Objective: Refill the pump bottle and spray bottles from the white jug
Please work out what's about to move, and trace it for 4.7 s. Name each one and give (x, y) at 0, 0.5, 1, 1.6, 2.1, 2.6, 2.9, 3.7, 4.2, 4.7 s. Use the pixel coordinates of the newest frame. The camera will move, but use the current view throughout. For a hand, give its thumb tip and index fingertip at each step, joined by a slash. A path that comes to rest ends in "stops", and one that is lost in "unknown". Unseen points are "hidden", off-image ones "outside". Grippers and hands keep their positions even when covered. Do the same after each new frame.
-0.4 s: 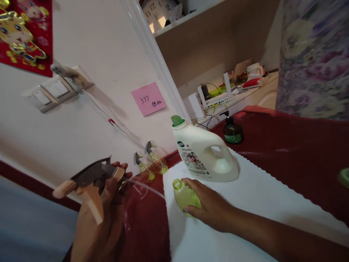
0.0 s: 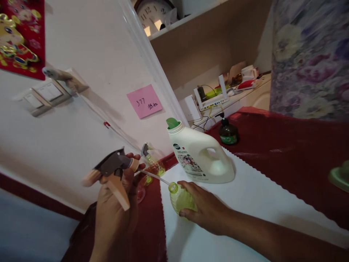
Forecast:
yellow ribbed spray bottle: (182, 199) (182, 200) (184, 199) (187, 209) stops
grey spray head with peach trigger: (112, 169) (164, 181) (167, 183) (171, 184) (163, 191) (163, 187) (165, 183) (166, 182) stops
left hand: (134, 163)/(130, 157) (172, 186)/(169, 178) (173, 187)/(170, 179) (173, 186)/(174, 176) (181, 194)/(175, 185) (178, 194)/(172, 181) (181, 192)/(172, 181) (175, 190)/(178, 180) (178, 190)/(178, 181) (178, 189)/(176, 177)
right hand: (183, 213)/(177, 184) (183, 214)/(177, 183) (185, 214)/(177, 184) (176, 190)/(161, 172) (165, 186)/(160, 188) (165, 185)/(163, 186) (165, 185)/(165, 183) (167, 183)/(166, 183) stops

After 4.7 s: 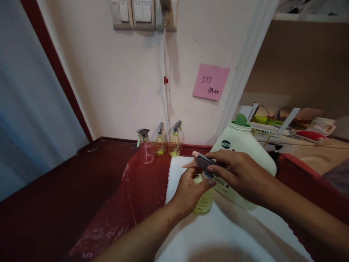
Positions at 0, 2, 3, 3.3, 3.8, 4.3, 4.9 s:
yellow ribbed spray bottle: (202, 196) (317, 175) (294, 180) (312, 182) stops
grey spray head with peach trigger: (203, 162) outside (308, 156) (339, 158) stops
left hand: (217, 178)/(210, 165) (212, 173)/(203, 170) (216, 176)/(205, 172) (208, 164)/(199, 158) (149, 121)/(144, 117) (140, 152)/(129, 144) (151, 151)/(141, 143)
right hand: (209, 166)/(200, 163) (315, 172)/(326, 168) (307, 173)/(323, 169) (348, 169)/outside (212, 230)/(208, 224) (209, 230)/(211, 228) (207, 234)/(214, 229)

